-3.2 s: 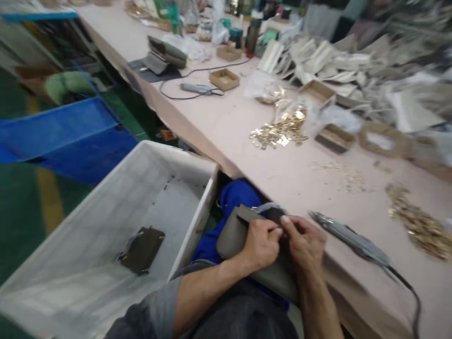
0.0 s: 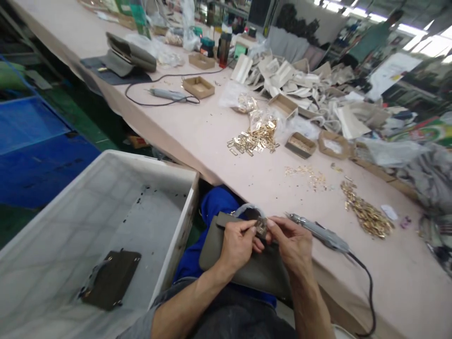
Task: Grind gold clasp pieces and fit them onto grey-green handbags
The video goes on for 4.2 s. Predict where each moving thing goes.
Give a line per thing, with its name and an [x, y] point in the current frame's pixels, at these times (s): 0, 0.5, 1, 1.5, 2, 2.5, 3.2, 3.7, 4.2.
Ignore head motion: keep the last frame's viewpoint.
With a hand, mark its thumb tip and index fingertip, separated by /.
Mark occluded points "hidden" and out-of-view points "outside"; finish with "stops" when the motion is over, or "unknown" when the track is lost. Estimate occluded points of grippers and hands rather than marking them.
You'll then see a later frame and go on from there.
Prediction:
grey-green handbag with wrapped handle: [246, 254] [251, 259] [252, 259] [253, 259] [255, 259] [255, 260] [253, 263] [253, 262] [257, 261]
left hand: [258, 227]/[265, 225] [262, 233]/[268, 225] [262, 235]/[268, 225] [261, 236]/[268, 225] [266, 231]/[269, 230] [267, 233]/[269, 236] stops
right hand: [267, 221]/[265, 220] [269, 222]/[266, 224] [270, 224]/[267, 225] [269, 225]/[266, 226] [270, 224]/[266, 223] [271, 228]/[263, 224] [267, 229]/[258, 225] [270, 232]/[259, 222] [269, 233]/[260, 226]

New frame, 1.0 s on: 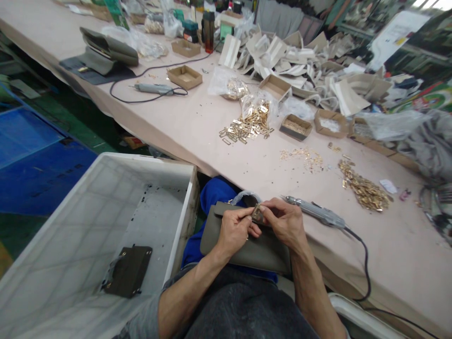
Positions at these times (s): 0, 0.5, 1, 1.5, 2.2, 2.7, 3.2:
left hand: [254, 218]/[261, 208] [253, 219]/[261, 208] [257, 214]/[262, 213] [258, 216]/[261, 218] stops

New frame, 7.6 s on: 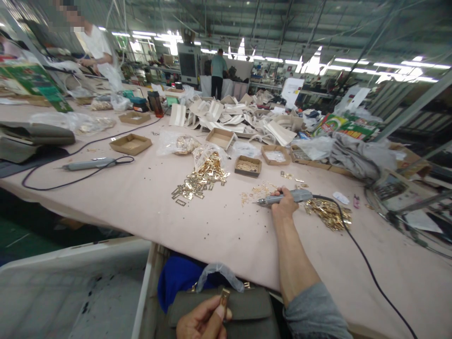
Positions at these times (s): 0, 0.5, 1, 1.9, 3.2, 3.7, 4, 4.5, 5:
grey-green handbag with wrapped handle: hidden [222, 329] outside outside outside outside outside outside outside
grey corded electric rotary tool: [285, 198] [296, 203] [298, 281] [294, 304] [295, 302] [294, 302] [292, 302] [293, 305] [295, 307]
gold clasp piece: hidden [225, 301] [227, 310] [230, 321] stops
right hand: [285, 183]/[285, 192] [289, 190]/[293, 194] [284, 266]/[291, 267] [274, 287]/[280, 288] [274, 285]/[280, 286] [273, 283]/[280, 285] [272, 285]/[279, 286] stops

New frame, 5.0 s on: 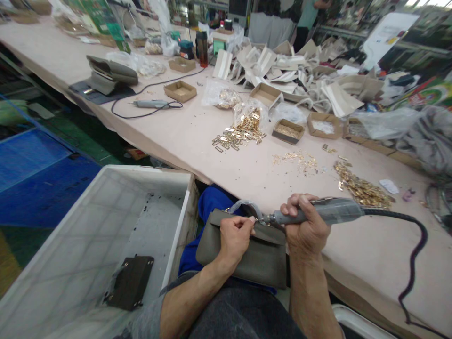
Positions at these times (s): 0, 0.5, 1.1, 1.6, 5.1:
grey corded electric rotary tool: [315, 213] [317, 213] [306, 210] [279, 203] [325, 160]
right hand: [301, 199]/[304, 204] [300, 198]/[303, 205] [279, 197]/[282, 206] [250, 207]/[257, 211] [326, 148]/[328, 155]

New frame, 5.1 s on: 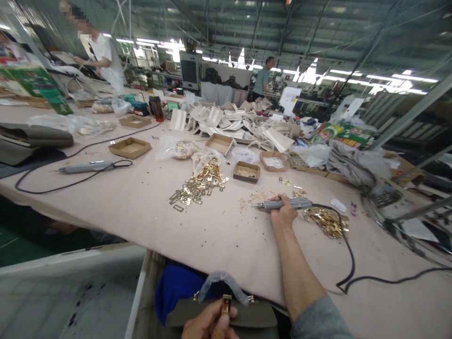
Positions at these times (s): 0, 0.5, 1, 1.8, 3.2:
grey corded electric rotary tool: [285, 204] [285, 204] [286, 227] outside outside
gold clasp piece: hidden hidden [223, 310] [224, 338] hidden

